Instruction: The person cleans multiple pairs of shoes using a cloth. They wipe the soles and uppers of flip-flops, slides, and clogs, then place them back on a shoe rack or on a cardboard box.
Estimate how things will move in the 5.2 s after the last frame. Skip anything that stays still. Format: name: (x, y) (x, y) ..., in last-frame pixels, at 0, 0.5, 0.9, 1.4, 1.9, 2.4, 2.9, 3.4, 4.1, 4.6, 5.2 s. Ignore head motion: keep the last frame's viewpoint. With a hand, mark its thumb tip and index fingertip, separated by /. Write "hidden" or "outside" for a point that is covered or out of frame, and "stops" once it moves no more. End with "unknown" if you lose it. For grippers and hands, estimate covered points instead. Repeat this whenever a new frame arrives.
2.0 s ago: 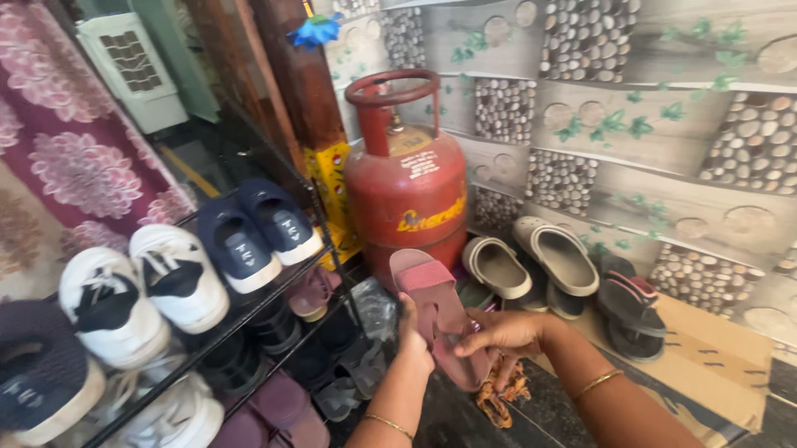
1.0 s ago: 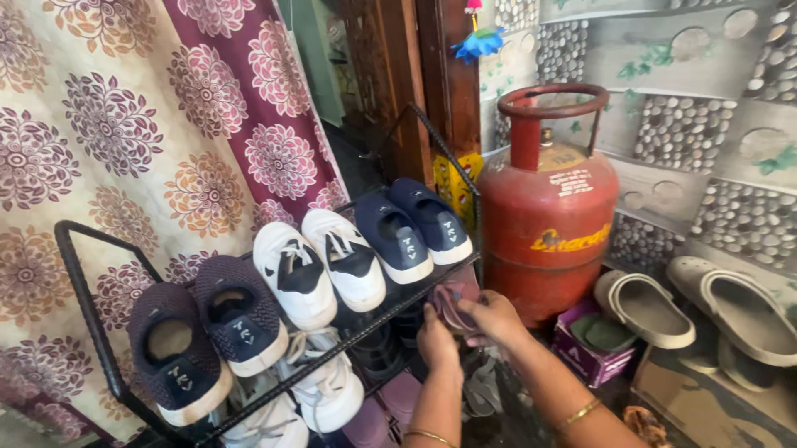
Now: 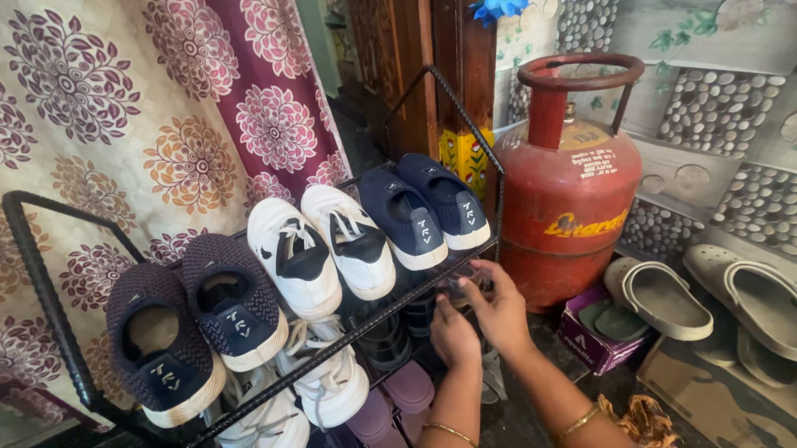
black flip-flops with pink straps: outside outside outside outside outside outside outside outside (641, 322) (583, 406) (583, 406)
beige clog: (747, 294) (747, 294) (747, 294) (747, 294) (747, 294) (747, 294) (747, 294) (747, 294) (747, 294) (747, 294) (724, 314)
left hand: (440, 295)/(452, 297) (460, 281)/(452, 286) (457, 279)/(458, 284) (455, 276)/(452, 282) (462, 284)/(464, 301) (599, 309)/(596, 313) (725, 387)/(701, 368) outside (636, 325)/(609, 300) (605, 338)/(595, 323) (607, 338)/(595, 324)
right hand: (461, 285)/(472, 263) (492, 271)/(493, 272) (481, 269)/(468, 273) (466, 270)/(463, 263) (499, 272)/(500, 261) (606, 312)/(609, 287) outside outside (648, 369)/(668, 348) (657, 332)/(676, 309) (686, 305)/(676, 288)

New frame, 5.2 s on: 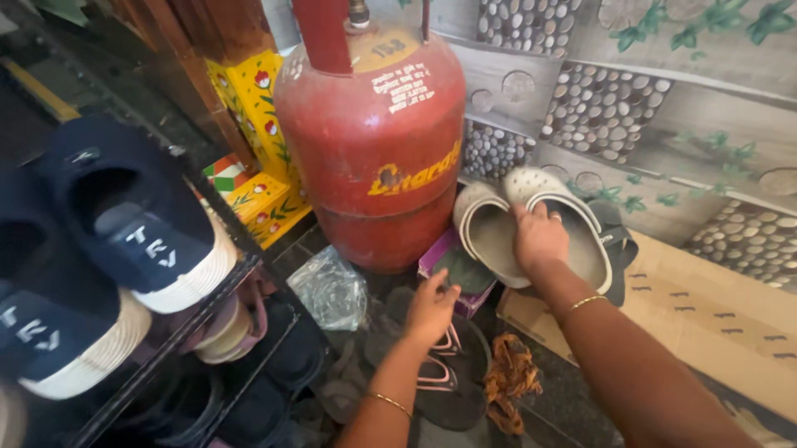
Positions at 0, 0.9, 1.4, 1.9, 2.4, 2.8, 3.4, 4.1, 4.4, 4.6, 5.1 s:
beige clog: (488, 233) (384, 332) (384, 332) (384, 332) (404, 321) (394, 304) (456, 231) (471, 242) (635, 279) (694, 289) (650, 276)
beige clog: (560, 228) (464, 347) (465, 347) (520, 310) (653, 285) (643, 280) (673, 263) (593, 235) (751, 300) outside (737, 314)
grey slide sandal: (613, 249) (613, 249) (563, 222) (565, 235) stops
left hand: (456, 286)/(444, 270) (474, 335)/(442, 309) (465, 362)/(455, 318) (503, 305)/(488, 275) (453, 350)/(419, 328) (421, 316)/(397, 312) (464, 282)/(452, 259) (483, 305)/(481, 283) (637, 336)/(641, 309) (712, 333)/(713, 306) (622, 344)/(628, 312)
right hand: (525, 229)/(514, 210) (539, 277)/(591, 254) (529, 251)/(572, 228) (538, 342)/(571, 298) (664, 296)/(701, 295) (536, 327)/(569, 300) (667, 305)/(682, 309) (600, 299)/(623, 285) (780, 353)/outside outside (744, 366)/(772, 344)

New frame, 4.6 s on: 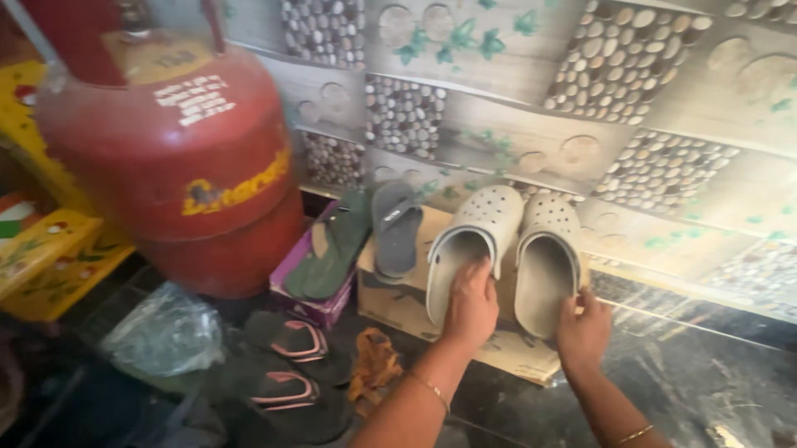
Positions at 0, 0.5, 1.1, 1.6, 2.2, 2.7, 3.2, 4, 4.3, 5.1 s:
black flip-flops with pink straps: (293, 371) (293, 371) (293, 371) (293, 371) (289, 371) (453, 297) (576, 272) (538, 272) (548, 267) (548, 267)
beige clog: (473, 249) (452, 246) (425, 236) stops
beige clog: (548, 261) (510, 262) (479, 254) stops
orange cloth: (374, 367) (374, 367) (374, 367) (374, 367) (374, 367) (374, 367) (374, 367) (374, 367) (374, 367) (353, 357)
left hand: (490, 280)/(488, 259) (443, 306)/(445, 279) (417, 295)/(415, 275) (312, 329)/(311, 298) (281, 377)/(287, 340) (386, 338)/(345, 294) (516, 316)/(498, 292) (511, 309)/(484, 303) (497, 317)/(467, 302) (299, 358)/(291, 327)
right hand: (569, 300)/(580, 289) (520, 300)/(535, 279) (487, 280)/(509, 257) (337, 349)/(346, 324) (313, 360)/(310, 351) (480, 293)/(445, 271) (593, 263)/(567, 251) (561, 270)/(565, 254) (563, 261)/(592, 241) (355, 409)/(349, 362)

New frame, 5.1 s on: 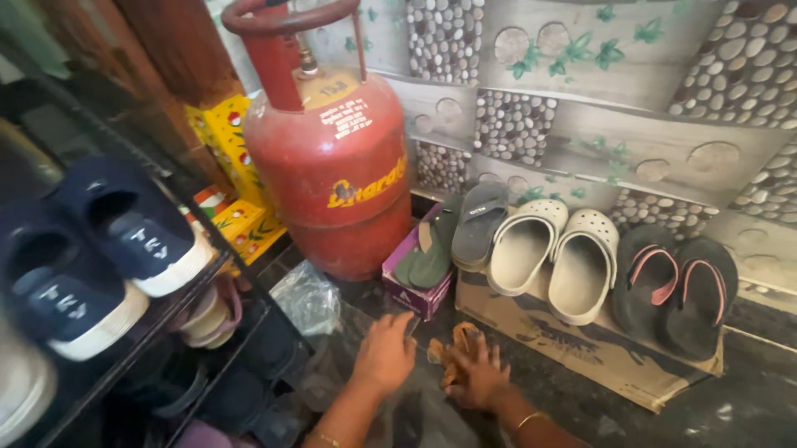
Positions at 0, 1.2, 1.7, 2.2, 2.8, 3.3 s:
orange cloth: (456, 353) outside outside (753, 388) outside outside
left hand: (412, 340)/(407, 313) (732, 443)/(742, 407) outside outside/(755, 425) outside/(772, 410) outside
right hand: (455, 400)/(452, 357) outside/(780, 437) outside (769, 432)/(759, 400) outside outside

